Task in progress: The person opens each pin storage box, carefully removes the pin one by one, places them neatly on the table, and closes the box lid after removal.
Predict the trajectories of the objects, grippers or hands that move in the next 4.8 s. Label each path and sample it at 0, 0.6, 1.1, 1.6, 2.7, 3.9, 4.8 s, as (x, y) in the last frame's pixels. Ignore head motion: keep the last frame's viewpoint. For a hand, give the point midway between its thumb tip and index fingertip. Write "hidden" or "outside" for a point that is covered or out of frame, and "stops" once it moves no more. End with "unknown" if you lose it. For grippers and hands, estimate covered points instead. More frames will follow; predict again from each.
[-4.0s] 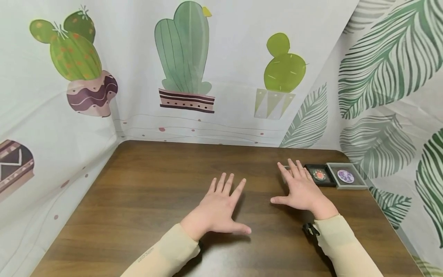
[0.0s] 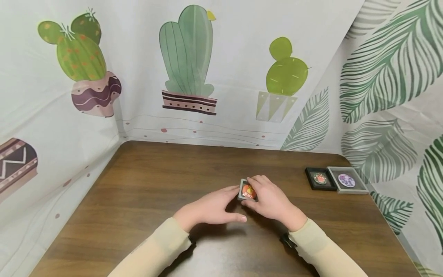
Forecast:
small gray hinged pin box: (248, 190) (237, 194) (232, 202) (230, 209) (229, 213) stops
round orange pin badge: (248, 191) (238, 196) (233, 203) (231, 209) (229, 213) stops
left hand: (241, 200) (225, 205) (219, 212) (216, 218) (215, 220) (216, 213) (216, 216)
right hand: (240, 190) (229, 195) (225, 202) (223, 208) (223, 211) (227, 212) (229, 216)

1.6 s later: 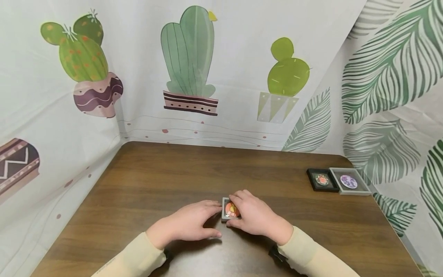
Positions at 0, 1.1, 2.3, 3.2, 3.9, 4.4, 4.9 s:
right hand: (224, 208) (224, 212) (228, 213) (230, 217) stops

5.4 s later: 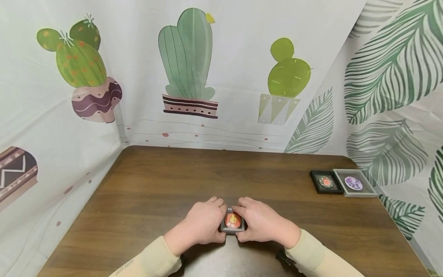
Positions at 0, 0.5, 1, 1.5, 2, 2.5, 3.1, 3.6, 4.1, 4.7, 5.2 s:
left hand: (218, 222) (218, 223) (220, 222) (221, 222) (221, 222) (220, 223) (220, 223) (221, 221) (224, 215) stops
right hand: (231, 221) (231, 220) (231, 219) (230, 217) (230, 216) (231, 214) (232, 209) (233, 205) (233, 201) stops

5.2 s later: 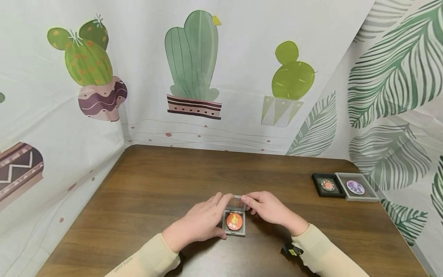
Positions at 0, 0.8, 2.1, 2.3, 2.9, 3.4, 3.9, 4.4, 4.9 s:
left hand: (226, 216) (225, 215) (223, 211) (224, 211) (224, 206) (224, 202) (223, 210) (226, 215) (229, 216)

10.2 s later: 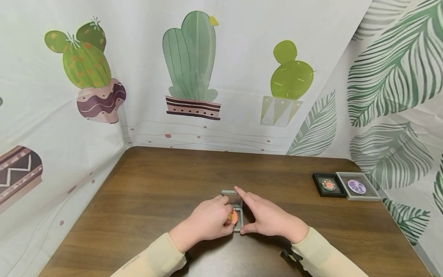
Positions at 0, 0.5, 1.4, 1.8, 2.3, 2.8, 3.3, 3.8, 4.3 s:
round orange pin badge: (232, 217) (230, 217) (220, 214) (215, 210) (207, 204) (198, 198) (188, 191) (180, 185) (173, 183)
left hand: (223, 221) (221, 220) (213, 216) (208, 212) (199, 207) (190, 201) (181, 194) (175, 187) (168, 183)

